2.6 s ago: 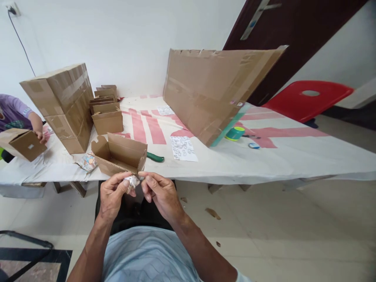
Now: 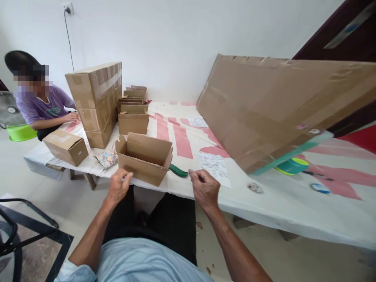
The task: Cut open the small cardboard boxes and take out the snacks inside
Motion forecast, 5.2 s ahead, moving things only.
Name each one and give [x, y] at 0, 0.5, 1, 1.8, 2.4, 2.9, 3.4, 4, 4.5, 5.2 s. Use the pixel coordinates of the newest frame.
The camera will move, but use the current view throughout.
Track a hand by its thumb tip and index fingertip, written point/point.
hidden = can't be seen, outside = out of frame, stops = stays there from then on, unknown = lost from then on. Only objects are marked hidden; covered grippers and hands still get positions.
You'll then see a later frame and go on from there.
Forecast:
colorful snack packet: [107, 159] [106, 159] [98, 146] [142, 183] [139, 200] [143, 179] [145, 179] [146, 112] [135, 125] [136, 127]
left hand: [131, 174]/[131, 180] [103, 159]/[96, 158] [85, 144]/[83, 145] [114, 167]/[119, 172] [123, 188]/[123, 192] [109, 162]/[114, 165] [121, 168]/[121, 166] [129, 120]/[122, 114] [129, 129]/[122, 127] [128, 133]/[122, 132]
right hand: [190, 170]/[194, 181] [161, 179]/[164, 190] [157, 171]/[158, 183] [167, 176]/[159, 172] [154, 195]/[152, 197] [171, 177]/[162, 176] [169, 171]/[168, 180] [175, 123]/[171, 117] [165, 145]/[164, 149] [163, 146]/[163, 148]

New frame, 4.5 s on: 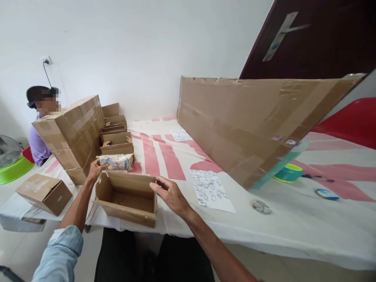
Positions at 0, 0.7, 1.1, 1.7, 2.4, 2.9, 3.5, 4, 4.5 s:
small open cardboard box: [127, 197] [127, 195] [123, 171] [115, 162] [119, 149] [120, 141] [122, 146] stops
green utility knife: [171, 199] [171, 199] [171, 199] [163, 193] [161, 195] [161, 195] [164, 195] [169, 193] [170, 195]
left hand: [112, 164]/[106, 162] [115, 165]/[109, 164] [97, 181]/[95, 183] [127, 175]/[125, 183] [128, 157]/[127, 164] [130, 148]/[129, 153] [125, 170]/[125, 165] [125, 212]/[127, 204] [67, 205]/[57, 195]
right hand: [149, 184]/[150, 187] [147, 184]/[149, 185] [138, 159]/[145, 164] [161, 191]/[160, 187] [167, 198]/[162, 192] [168, 197]/[163, 192] [169, 198]/[166, 194] [172, 200]/[171, 196] [171, 201]/[171, 197]

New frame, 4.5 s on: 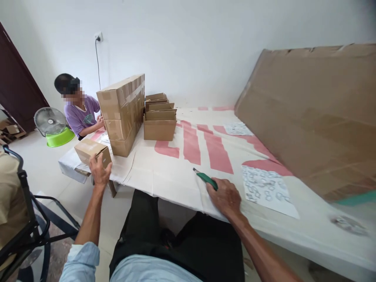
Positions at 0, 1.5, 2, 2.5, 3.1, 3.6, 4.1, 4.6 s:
small taped cardboard box: [93, 153] [156, 173] [164, 180] [175, 180] [177, 178] [175, 182] [175, 182] [183, 177]
small white sticker: hidden hidden hidden hidden [156, 174] [170, 172] [190, 168] [223, 162]
left hand: [110, 162]/[103, 152] [140, 174]/[138, 154] [146, 188]/[140, 159] [155, 196]/[144, 161] [164, 199]/[154, 165] [187, 207]/[172, 164] [186, 208]/[173, 165] [174, 199]/[164, 162]
right hand: [208, 183]/[209, 180] [210, 181]/[209, 177] [209, 181]/[208, 178] [199, 174]/[197, 168] [210, 170]/[207, 168] [171, 173]/[169, 176] [174, 172]/[172, 179] [225, 162]/[225, 167]

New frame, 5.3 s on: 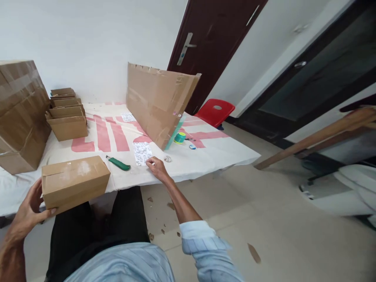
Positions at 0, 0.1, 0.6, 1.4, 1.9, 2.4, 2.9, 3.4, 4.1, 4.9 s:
small taped cardboard box: [75, 183] [75, 183] [76, 182] [76, 184] [75, 185] [74, 185] [76, 187] [75, 192] [41, 209] [50, 201]
left hand: [58, 207]/[47, 175] [58, 207]/[46, 175] [57, 205]/[47, 175] [58, 208]/[47, 176] [57, 209]/[46, 179] [56, 209]/[46, 179] [56, 213]/[46, 180] [56, 214]/[37, 181] [13, 239]/[14, 211] [15, 237]/[12, 202]
right hand: [147, 163]/[147, 165] [146, 163]/[145, 165] [145, 164]/[144, 166] [144, 164]/[143, 166] [145, 165]/[143, 166] [143, 165]/[143, 166] [148, 165]/[146, 166] [126, 169]/[125, 169] [63, 248]/[48, 238] [81, 214]/[77, 196]

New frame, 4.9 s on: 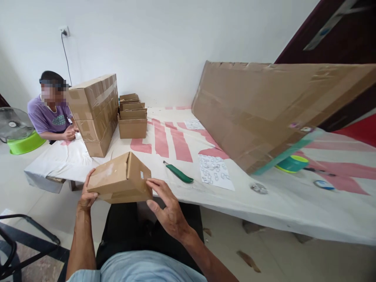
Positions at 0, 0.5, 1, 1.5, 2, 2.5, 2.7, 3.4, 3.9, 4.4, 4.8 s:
small taped cardboard box: [120, 179] [137, 177] [145, 181] [146, 183] [145, 184] [145, 184] [147, 184] [136, 182] [137, 180] [139, 184] [138, 184]
green utility knife: [178, 173] [178, 173] [178, 173] [163, 169] [146, 173] [142, 173] [152, 173] [186, 164] [169, 175] hidden hidden
left hand: [97, 194]/[94, 170] [121, 194]/[109, 168] [128, 200]/[119, 177] [129, 202]/[124, 175] [130, 203]/[125, 176] [129, 203]/[124, 177] [130, 204]/[126, 177] [120, 201]/[113, 170] [121, 193]/[114, 165] [124, 199]/[120, 172] [124, 200]/[121, 175]
right hand: [148, 199]/[145, 182] [171, 178]/[163, 173] [181, 178]/[181, 177] [167, 169]/[169, 172] [152, 172]/[155, 175] [148, 173]/[153, 174] [156, 174]/[163, 176] [192, 168]/[188, 165] [171, 167]/[167, 164] [147, 172]/[142, 172] [147, 177]/[140, 175]

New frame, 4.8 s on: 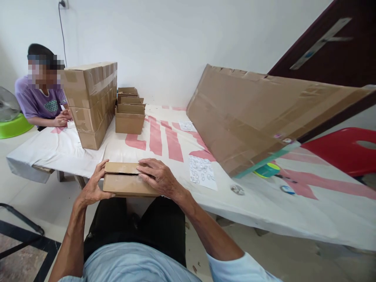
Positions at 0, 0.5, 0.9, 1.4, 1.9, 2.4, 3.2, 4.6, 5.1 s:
left hand: [116, 194]/[114, 169] [116, 195]/[115, 170] [116, 196]/[114, 169] [117, 193]/[113, 163] [118, 191]/[114, 162] [120, 190]/[115, 160] [121, 183]/[115, 159] [124, 185]/[121, 166] [125, 182]/[121, 167]
right hand: [141, 173]/[135, 171] [135, 170]/[130, 171] [129, 168]/[123, 170] [144, 174]/[137, 174] [142, 171]/[138, 174] [141, 170]/[139, 174] [142, 164]/[139, 171] [141, 166]/[141, 172] [142, 164]/[140, 170]

